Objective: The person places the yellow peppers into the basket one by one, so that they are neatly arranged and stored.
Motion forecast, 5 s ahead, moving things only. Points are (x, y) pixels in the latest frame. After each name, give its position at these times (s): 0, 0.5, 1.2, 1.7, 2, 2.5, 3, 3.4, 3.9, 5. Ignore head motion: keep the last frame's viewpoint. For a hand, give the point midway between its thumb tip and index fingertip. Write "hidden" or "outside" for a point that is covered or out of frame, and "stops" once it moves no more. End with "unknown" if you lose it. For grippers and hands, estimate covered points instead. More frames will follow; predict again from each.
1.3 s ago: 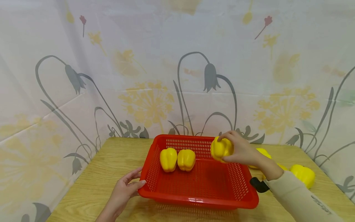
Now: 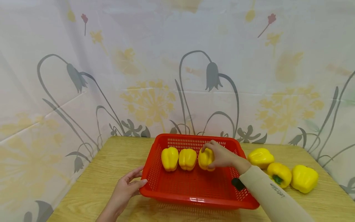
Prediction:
right hand: (205, 160) (204, 162) (205, 151) (209, 143) (218, 143) (234, 144) (249, 148) (258, 154) (267, 161) (274, 170)

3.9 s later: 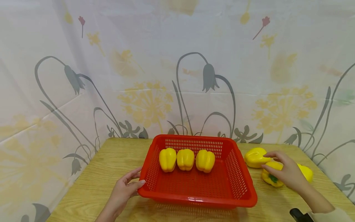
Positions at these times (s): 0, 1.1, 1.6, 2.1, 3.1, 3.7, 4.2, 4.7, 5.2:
yellow bell pepper: (273, 175) (273, 175) (278, 182) (278, 185) (272, 180) (268, 170) (261, 163) (252, 161) (241, 160)
right hand: (263, 161) (270, 169) (276, 171) (276, 183) (270, 180) (266, 170) (260, 164) (249, 161) (239, 160)

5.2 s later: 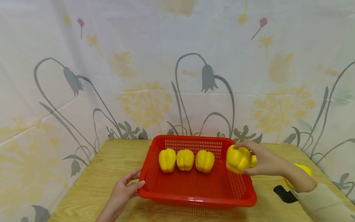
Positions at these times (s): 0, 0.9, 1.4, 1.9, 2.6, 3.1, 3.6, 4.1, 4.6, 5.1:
yellow bell pepper: (239, 158) (216, 155) (202, 156) (189, 158) (173, 177) (170, 180) (162, 180) stops
right hand: (239, 159) (216, 156) (203, 156) (190, 159) (174, 176) (170, 181) (165, 177) (170, 164) (179, 159) (197, 159)

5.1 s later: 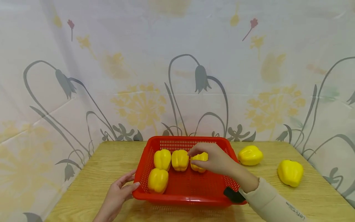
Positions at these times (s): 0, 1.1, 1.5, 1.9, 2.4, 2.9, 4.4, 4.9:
yellow bell pepper: (291, 173) (291, 173) (291, 173) (291, 173) (291, 173) (291, 173) (288, 172) (279, 162)
right hand: (192, 159) (238, 163) (251, 169) (261, 174) (271, 176) (279, 174) (285, 174) (277, 166)

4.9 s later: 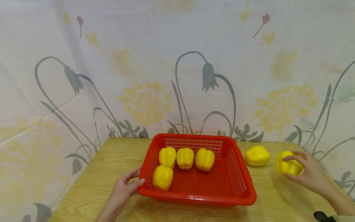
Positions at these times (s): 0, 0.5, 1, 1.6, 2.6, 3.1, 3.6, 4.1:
yellow bell pepper: (288, 165) (280, 158) (268, 153) (252, 150) (220, 149) (205, 151) (193, 158) (189, 173)
right hand: (285, 168) (277, 163) (266, 159) (249, 156) (218, 154) (203, 157) (191, 161) (186, 174)

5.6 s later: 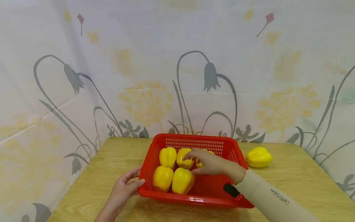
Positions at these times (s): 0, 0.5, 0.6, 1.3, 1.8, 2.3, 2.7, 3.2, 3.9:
right hand: (189, 167) (202, 153) (206, 151) (234, 148) (246, 151) (251, 157) (255, 159) stops

